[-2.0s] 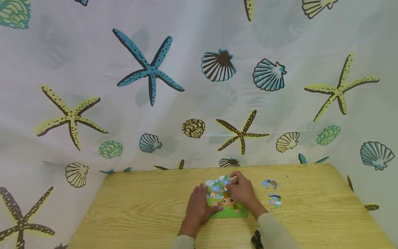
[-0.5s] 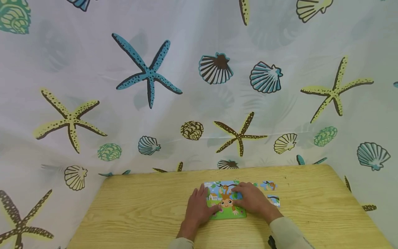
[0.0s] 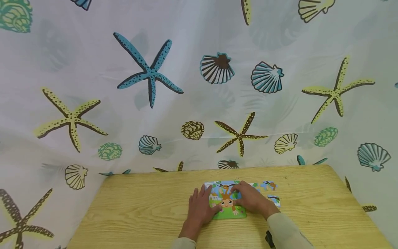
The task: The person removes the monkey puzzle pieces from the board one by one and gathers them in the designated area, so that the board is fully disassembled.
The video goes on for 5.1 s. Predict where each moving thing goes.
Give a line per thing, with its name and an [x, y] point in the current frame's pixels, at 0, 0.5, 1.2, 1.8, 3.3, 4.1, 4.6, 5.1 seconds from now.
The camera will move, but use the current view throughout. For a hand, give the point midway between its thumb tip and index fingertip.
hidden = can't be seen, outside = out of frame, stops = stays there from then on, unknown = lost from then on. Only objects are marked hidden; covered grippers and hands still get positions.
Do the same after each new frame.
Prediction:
blue, green and brown puzzle piece: [236, 196] [237, 195] [236, 196] [250, 186] [288, 190] stops
left hand: [205, 189] [212, 194] [213, 194] [213, 195] [205, 192] unknown
right hand: [218, 190] [219, 190] [221, 191] [233, 181] [230, 182] [209, 189] stops

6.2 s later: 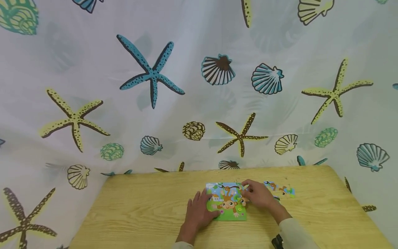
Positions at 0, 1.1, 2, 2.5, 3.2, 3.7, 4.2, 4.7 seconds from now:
monkey face puzzle piece: [244, 196] hidden [256, 206] stops
white house puzzle piece: [215, 199] [215, 199] [215, 199] [214, 196] [257, 194] [291, 204] [292, 205] [294, 206]
right hand: [226, 182] [221, 191] [203, 192] [203, 189] [241, 184] [272, 193] [255, 191] [222, 199]

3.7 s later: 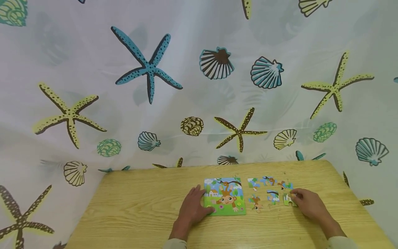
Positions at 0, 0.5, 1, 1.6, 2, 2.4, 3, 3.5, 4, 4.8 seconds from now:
green puzzle piece with monkey arm: [238, 207] [238, 207] [238, 207] [237, 205] [241, 203] [265, 207] [291, 217] [293, 218] stops
right hand: [271, 188] [254, 187] [221, 195] [220, 197] [226, 189] [246, 193] [269, 204] [258, 201] [217, 196] [214, 197]

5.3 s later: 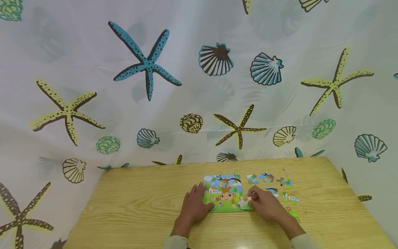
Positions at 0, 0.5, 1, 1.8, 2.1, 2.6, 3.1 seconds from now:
green puzzle piece with monkey chin: [246, 203] [268, 211] [266, 211] [269, 213] stops
right hand: [233, 192] [254, 199] [245, 198] [201, 192] [199, 192] [199, 192] [203, 187]

